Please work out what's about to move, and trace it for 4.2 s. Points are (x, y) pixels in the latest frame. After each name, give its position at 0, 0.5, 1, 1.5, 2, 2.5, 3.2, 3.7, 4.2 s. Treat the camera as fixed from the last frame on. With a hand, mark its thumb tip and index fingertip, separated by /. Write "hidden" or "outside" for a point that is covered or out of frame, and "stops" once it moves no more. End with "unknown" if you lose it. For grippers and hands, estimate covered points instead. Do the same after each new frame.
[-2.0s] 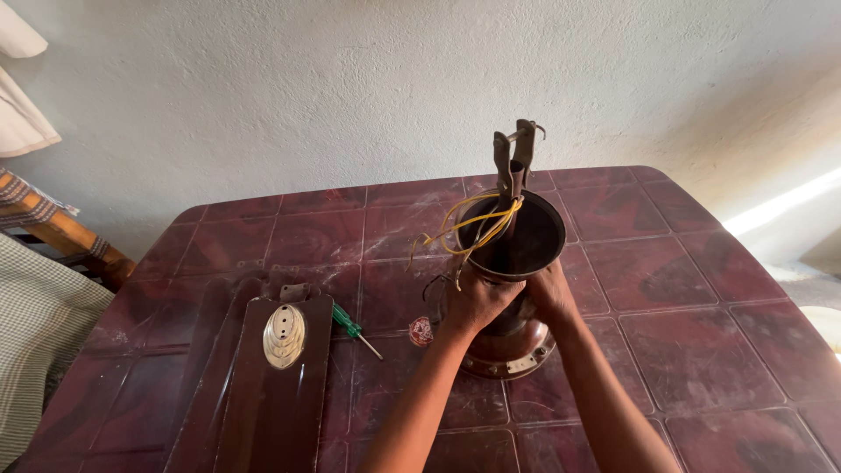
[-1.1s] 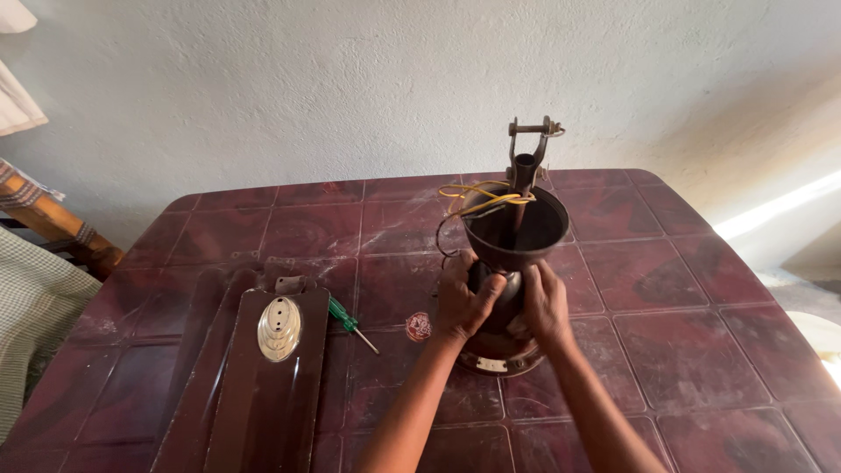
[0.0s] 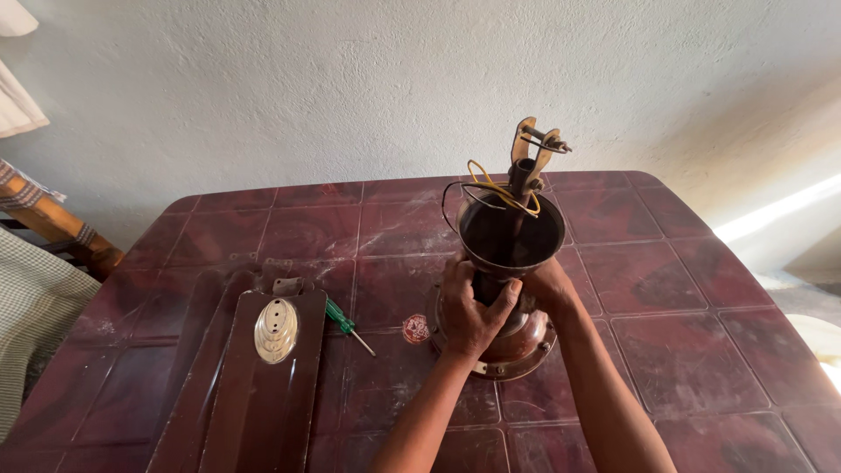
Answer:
left hand: (518, 281)/(489, 267) (505, 281)/(480, 252) (503, 285)/(487, 262) (518, 289)/(482, 259) (513, 284)/(472, 243) (515, 289)/(495, 280) (495, 294)/(474, 264) (490, 296)/(471, 270) (480, 285)/(469, 270)
right hand: (497, 259)/(496, 255) (534, 282)/(524, 272) (502, 257)/(498, 251) (525, 293)/(519, 278) (523, 264)/(512, 270) (533, 260)/(525, 275) (537, 299)/(534, 284) (538, 303)/(536, 278) (537, 314)/(538, 284)

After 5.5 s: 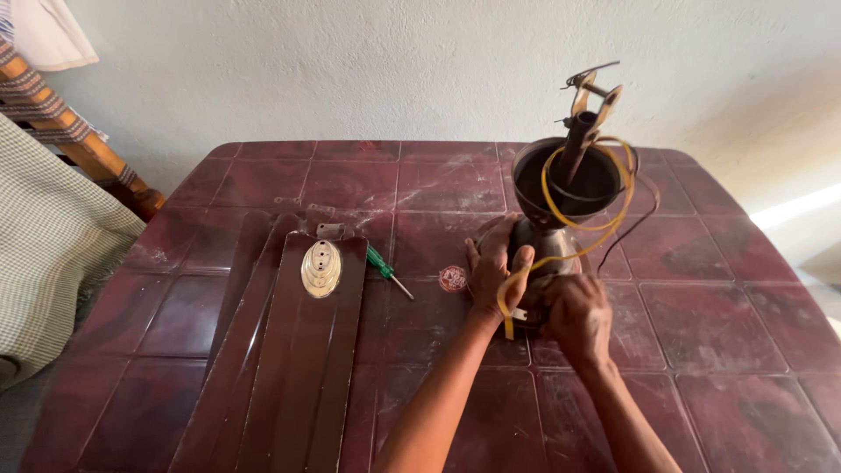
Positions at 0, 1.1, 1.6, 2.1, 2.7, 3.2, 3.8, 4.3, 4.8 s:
dirty gray-brown rag: (497, 231) (497, 239) (496, 243) (504, 225) (522, 243) (506, 275) (502, 219) (490, 269) (494, 234)
left hand: (527, 246)/(510, 217) (474, 244)/(492, 217) (469, 214)/(481, 225) (510, 233)/(484, 199) (526, 246)/(511, 213) (497, 281)/(486, 245) (492, 238)/(505, 213) (491, 290)/(490, 241) (492, 251)/(497, 217)
right hand: (563, 295)/(556, 298) (511, 294)/(508, 264) (531, 258)/(528, 248) (548, 250)/(549, 237) (575, 234)/(562, 230) (578, 228)/(562, 222) (582, 227)/(567, 218) (574, 225)/(554, 228) (521, 281)/(576, 217)

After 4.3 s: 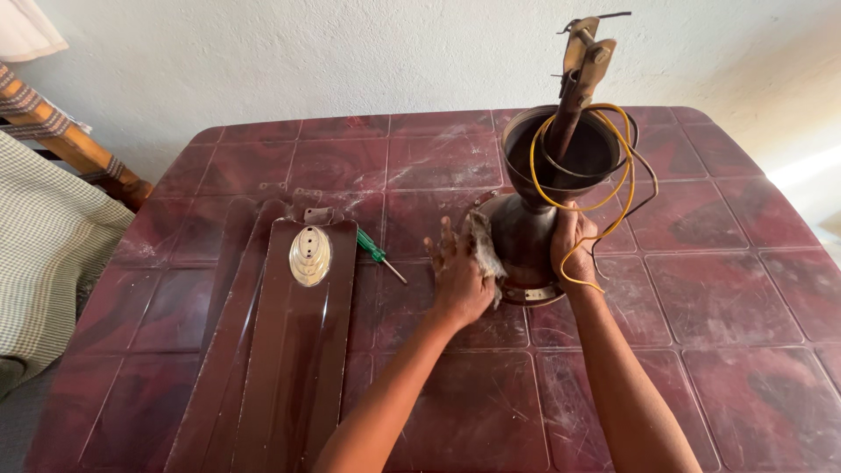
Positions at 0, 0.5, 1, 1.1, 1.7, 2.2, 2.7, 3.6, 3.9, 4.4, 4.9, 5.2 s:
brown ceiling fan motor with downrod, canopies and wires: (539, 212) (539, 214) (545, 181) (544, 180) (543, 175) (537, 181) (536, 175) (544, 174) stops
dirty gray-brown rag: (484, 250) (487, 213) (483, 184) (479, 187) (494, 232) (472, 243) (478, 226) (447, 205) (490, 242) (493, 233) (500, 216) (505, 218)
left hand: (486, 271)/(483, 221) (485, 231)/(489, 196) (482, 200)/(498, 194) (483, 198)/(500, 199) (526, 224)/(527, 211) (546, 225)/(542, 206) (518, 220)/(515, 218) (429, 206)/(435, 192) (513, 222)/(515, 216) (485, 213)/(498, 218) (510, 185)/(518, 206) (504, 202)/(509, 219)
right hand: (569, 200)/(549, 203) (514, 261)/(569, 191) (523, 211)/(594, 138) (522, 208)/(590, 131) (528, 208)/(587, 124) (538, 213)/(581, 133) (539, 202)/(590, 131) (544, 201)/(594, 135) (544, 206)/(594, 134) (550, 205)/(598, 131) (526, 206)/(610, 140) (551, 186)/(600, 112)

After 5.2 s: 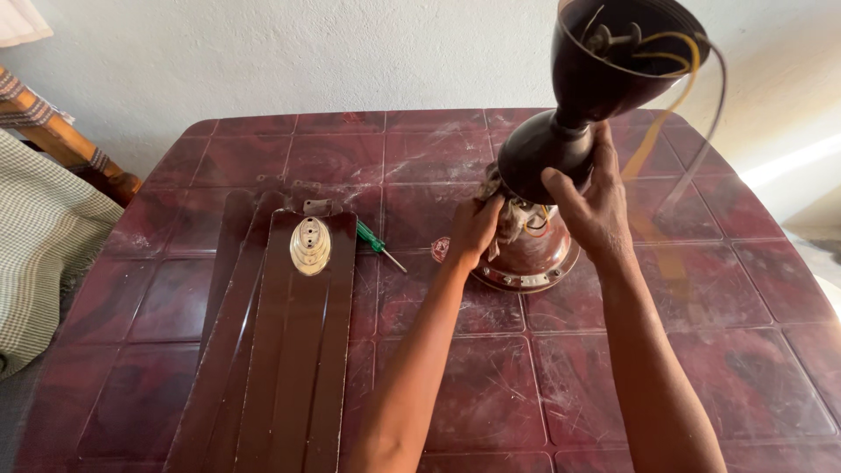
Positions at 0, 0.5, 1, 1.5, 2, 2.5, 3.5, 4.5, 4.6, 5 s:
brown ceiling fan motor with downrod, canopies and wires: (545, 163) (538, 175) (534, 180) (530, 184) (535, 184) (530, 179) (530, 183) (556, 162) (558, 164) (569, 176)
dirty gray-brown rag: (501, 210) (490, 207) (498, 211) (491, 174) (476, 208) (492, 229) (479, 213) (552, 243) (566, 243) (540, 248)
left hand: (500, 194)/(505, 212) (485, 204)/(496, 210) (506, 209)/(495, 207) (529, 208)/(508, 189) (488, 225)/(457, 205) (544, 266)/(530, 227) (534, 232)/(532, 228) (592, 165)/(540, 99) (591, 154)/(545, 99) (605, 120)/(588, 108)
right hand: (550, 176)/(596, 106) (546, 129)/(564, 110) (544, 138)/(567, 102) (539, 143)/(567, 99) (548, 141)/(573, 102) (538, 146)/(562, 115) (520, 233)/(553, 206) (582, 227)/(596, 217) (610, 228)/(619, 222) (552, 233)/(554, 224)

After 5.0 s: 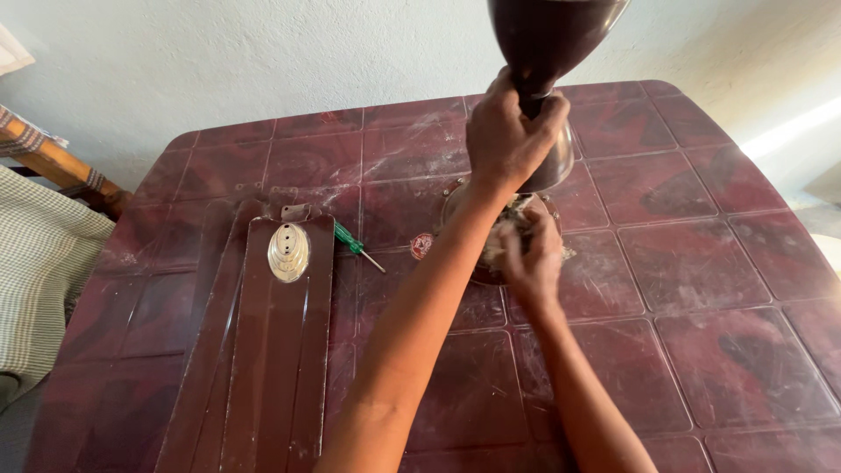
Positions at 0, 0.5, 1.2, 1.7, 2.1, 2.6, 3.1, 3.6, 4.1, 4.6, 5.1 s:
dirty gray-brown rag: (513, 236) (514, 215) (558, 220) (517, 223) (535, 225) (530, 227) (505, 223) (512, 222) (512, 224) (518, 223) (509, 231)
left hand: (562, 98)/(545, 87) (559, 73)/(545, 77) (544, 73)/(537, 76) (549, 78)/(540, 83) (550, 83)/(538, 84) (557, 86)/(546, 79) (542, 78)/(535, 86) stops
right hand: (523, 220)/(525, 211) (532, 206)/(535, 173) (573, 209)/(573, 192) (522, 210)/(526, 187) (518, 192)/(514, 173) (523, 196)/(520, 183) (517, 211)/(522, 198) (514, 230)/(521, 212) (505, 236)/(507, 214) (511, 216)/(531, 206) (511, 224)/(521, 210)

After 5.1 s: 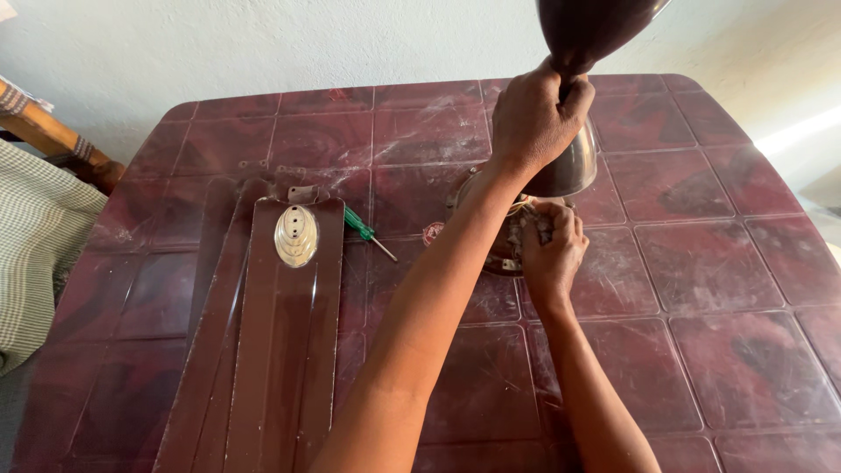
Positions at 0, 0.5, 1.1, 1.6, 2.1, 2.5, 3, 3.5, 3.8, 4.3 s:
dirty gray-brown rag: (531, 227) (532, 225) (533, 237) (526, 228) (537, 222) (557, 226) (540, 228) (526, 234) (519, 231) (525, 217)
left hand: (581, 76)/(576, 88) (586, 78)/(578, 96) (586, 84)/(579, 93) (589, 83)/(578, 97) (587, 87)/(582, 94) (588, 88)/(589, 94) (591, 90)/(591, 94) (587, 93)/(579, 111) (583, 90)/(584, 97) (578, 86)/(578, 97)
right hand: (533, 220)/(545, 206) (537, 211)/(556, 200) (523, 235)/(531, 225) (503, 239)/(513, 220) (522, 245)/(518, 235) (567, 226)/(563, 212) (548, 233)/(547, 205) (530, 243)/(533, 206) (522, 247)/(522, 210) (529, 219)/(537, 207)

